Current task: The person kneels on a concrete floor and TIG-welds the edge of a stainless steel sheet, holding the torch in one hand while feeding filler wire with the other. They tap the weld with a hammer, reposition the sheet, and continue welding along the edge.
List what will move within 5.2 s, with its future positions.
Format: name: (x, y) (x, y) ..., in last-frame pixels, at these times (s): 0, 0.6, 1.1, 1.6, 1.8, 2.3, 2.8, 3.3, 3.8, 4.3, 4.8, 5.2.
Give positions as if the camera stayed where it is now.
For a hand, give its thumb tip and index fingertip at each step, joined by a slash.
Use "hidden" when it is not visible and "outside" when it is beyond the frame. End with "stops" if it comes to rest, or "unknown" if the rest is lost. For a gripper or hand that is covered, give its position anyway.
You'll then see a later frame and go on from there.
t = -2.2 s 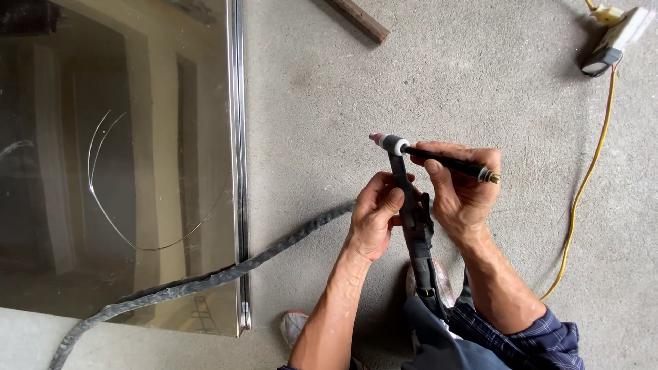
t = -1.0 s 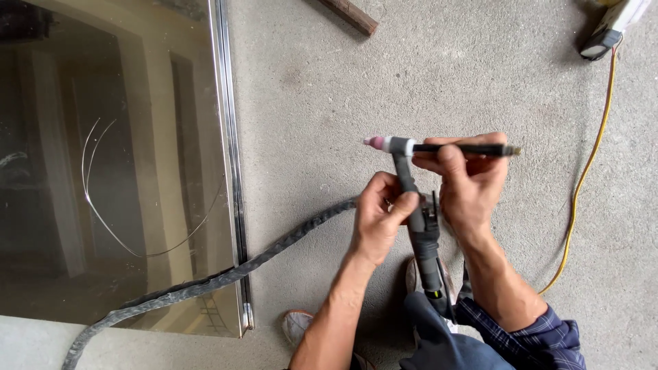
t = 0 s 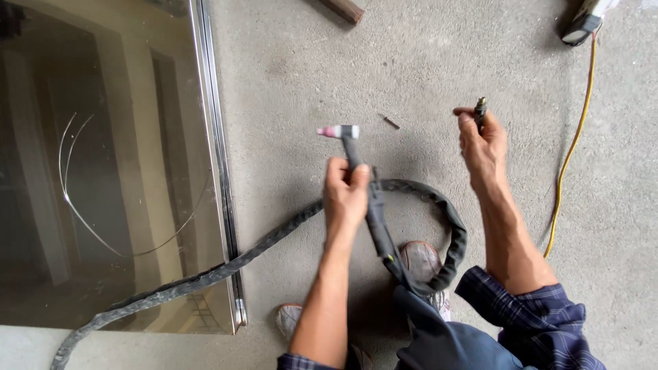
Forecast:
TIG welding torch with pink nozzle: (365, 190) (336, 207) (328, 218) stops
long black torch back cap: (480, 112) (420, 122) (422, 123) (422, 127) (439, 150) (434, 167) (440, 164) (451, 162) (451, 164) (452, 153) (429, 151) (433, 154)
collet with tungsten electrode: (390, 121) (394, 121) (388, 127) (386, 132) (389, 152) (373, 181) (377, 188) (385, 185) (385, 186) (387, 165) (366, 169) (371, 174)
left hand: (371, 169)/(362, 169) (323, 173)/(304, 161) (350, 166)/(348, 158) (352, 163)/(351, 155) (369, 157)/(370, 143) (374, 174)/(366, 163) (376, 186)/(345, 130) (384, 185)/(351, 123) (374, 174)/(356, 124) (265, 177)/(275, 179) (342, 169)/(323, 152) (362, 167)/(350, 144)
right hand: (462, 118)/(454, 114) (400, 129)/(405, 127) (402, 128)/(411, 123) (394, 136)/(400, 138) (399, 160)/(403, 153) (401, 171)/(403, 170) (405, 169)/(412, 157) (411, 170)/(420, 154) (407, 173)/(420, 154) (410, 157)/(419, 147) (392, 156)/(397, 152) (395, 161)/(403, 155)

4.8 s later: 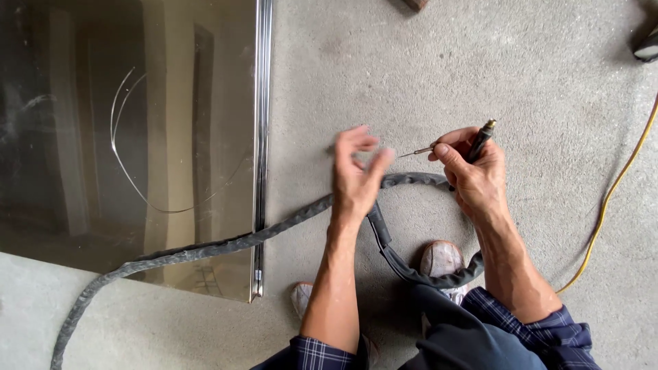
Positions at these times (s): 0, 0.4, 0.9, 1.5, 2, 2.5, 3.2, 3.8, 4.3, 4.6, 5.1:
TIG welding torch with pink nozzle: (370, 207) (370, 207) (370, 207) (365, 191) (388, 214) (436, 202) (430, 199) (436, 200) (442, 203) (449, 204) (447, 206)
long black torch back cap: (477, 147) (481, 151) (481, 151) (500, 146) (567, 164) (508, 171) (495, 139) (501, 142) (502, 148) stops
collet with tungsten electrode: (419, 151) (424, 155) (425, 154) (440, 147) (498, 160) (456, 142) (425, 135) hidden hidden hidden hidden
left hand: (386, 153)/(367, 136) (408, 154)/(400, 129) (412, 157)/(399, 120) (343, 171)/(349, 164) (382, 197)/(407, 190) (427, 167)/(438, 161) (420, 165)/(433, 160) (443, 167)/(436, 162) (444, 168)/(439, 163) (453, 171)/(447, 167) (458, 171)/(451, 168)
right hand: (438, 148)/(443, 145) (440, 153)/(448, 148) (442, 150)/(450, 144) (460, 144)/(469, 139) (525, 159)/(535, 156) (473, 144)/(474, 152) (469, 153)/(487, 134) (494, 150)/(496, 137) (491, 154)/(493, 140) (487, 151)/(487, 141) (497, 150)/(507, 152)

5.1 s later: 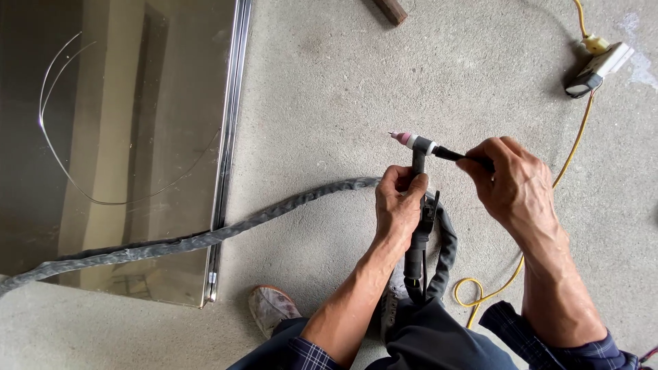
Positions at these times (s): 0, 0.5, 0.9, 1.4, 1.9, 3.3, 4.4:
TIG welding torch with pink nozzle: (419, 211) (416, 210) (411, 209) (406, 205) (403, 205) (403, 179) (445, 215)
long black torch back cap: (468, 160) (463, 162) (462, 161) (453, 155) (450, 155) (431, 107) (440, 157)
left hand: (427, 178)/(421, 176) (421, 178)/(415, 174) (413, 176)/(408, 174) (406, 173)/(402, 170) (404, 173)/(399, 172) (381, 139)/(366, 134) (423, 171)/(418, 172)
right hand: (464, 161)/(473, 164) (472, 168)/(480, 151) (470, 171)/(481, 159) (472, 163)/(477, 158) (465, 156)/(473, 171) (402, 212)/(400, 208) (471, 232)/(468, 237)

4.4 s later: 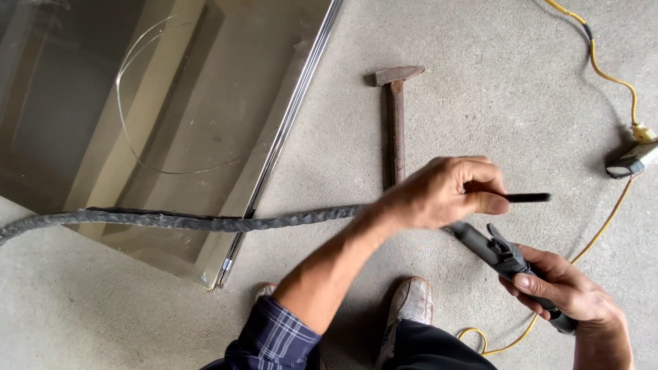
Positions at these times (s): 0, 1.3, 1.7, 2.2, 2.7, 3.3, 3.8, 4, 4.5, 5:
TIG welding torch with pink nozzle: (499, 255) (437, 125) (434, 118) (449, 124) (437, 120) (448, 118) (462, 132) (446, 116) (453, 124) (464, 182)
long black torch back cap: (506, 198) (433, 71) (441, 60) (482, 52) (440, 54) (483, 45) (505, 55) (462, 46) (489, 51) (510, 101)
left hand: (503, 207)/(490, 206) (406, 137)/(414, 137) (421, 153)/(421, 147) (425, 157)/(425, 148) (428, 159)/(427, 147) (428, 159)/(428, 148) (428, 161)/(428, 150) (428, 162)/(426, 149) (427, 163)/(427, 150) (503, 121)/(486, 93)
right hand: (513, 279)/(507, 284) (442, 147)/(448, 140) (436, 138)/(440, 134) (463, 138)/(451, 134) (447, 132)/(447, 131) (460, 135)/(450, 135) (477, 149)/(464, 147) (450, 134)/(450, 132) (467, 144)/(455, 141) (484, 205)/(467, 197)

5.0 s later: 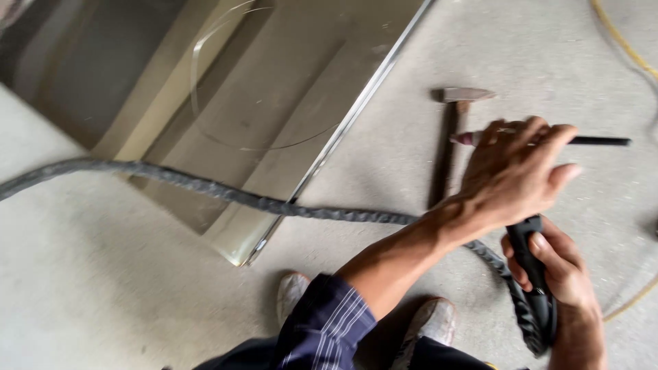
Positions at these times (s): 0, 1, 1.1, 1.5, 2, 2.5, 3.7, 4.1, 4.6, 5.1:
TIG welding torch with pink nozzle: (517, 211) (507, 231) (491, 225) (422, 195) (382, 186) (371, 179) (370, 181) (370, 181) (377, 179) (370, 182)
long black torch back cap: (583, 140) (523, 179) (508, 169) (466, 153) (408, 142) (392, 138) (396, 141) (394, 140) (405, 138) (393, 141)
thin curved filler wire: (195, 113) (202, 106) (204, 108) (195, 145) (178, 146) (173, 144) stops
left hand: (575, 158)/(562, 128) (281, 150)/(282, 144) (292, 152)/(290, 146) (320, 181)/(328, 173) (311, 179)/(320, 172) stops
right hand: (533, 237)/(514, 227) (518, 272)/(517, 239) (503, 263)/(502, 232) (424, 212)/(441, 187) (381, 197)/(397, 172) (370, 191)/(385, 168) (370, 192)/(386, 171) (369, 192)/(382, 170) (374, 191)/(393, 169) (368, 193)/(379, 172)

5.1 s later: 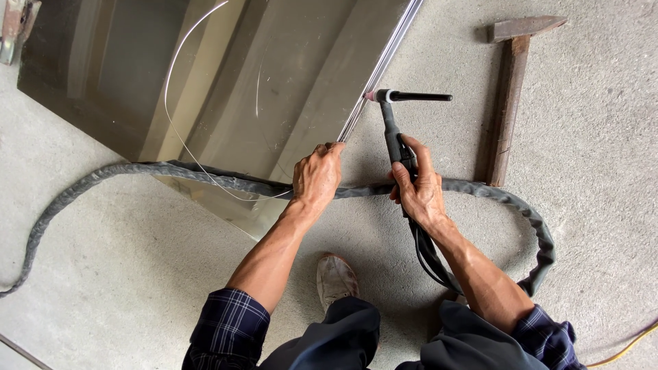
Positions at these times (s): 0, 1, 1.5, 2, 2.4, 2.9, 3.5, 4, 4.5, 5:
TIG welding torch with pink nozzle: (397, 150) (397, 147) (402, 145) (396, 147) (401, 145) (400, 145) (401, 141) (400, 145) (404, 141) (411, 146)
long black torch back cap: (421, 97) (422, 93) (431, 92) (419, 94) (431, 91) (426, 86) (426, 84) (422, 87) (435, 84) (443, 88)
thin curved filler wire: (177, 134) (174, 134) (178, 139) (180, 138) (180, 141) (176, 138) (182, 148) (184, 141) (179, 145) (186, 139)
left hand: (332, 154)/(340, 145) (333, 157)/(340, 148) (335, 156)/(342, 146) (337, 159)/(338, 157) (335, 155)/(341, 148) (334, 154)/(339, 149) (333, 156)/(342, 146) (336, 154)/(336, 155) (326, 140)/(329, 136) (319, 140)/(320, 140)
right hand: (395, 163)/(407, 136) (397, 161)/(409, 132) (400, 160)/(422, 129) (395, 159)/(404, 133) (401, 158)/(420, 129) (401, 155)/(409, 129) (401, 156)/(419, 124) (398, 156)/(405, 129) (404, 154)/(423, 125) (412, 158)/(430, 129)

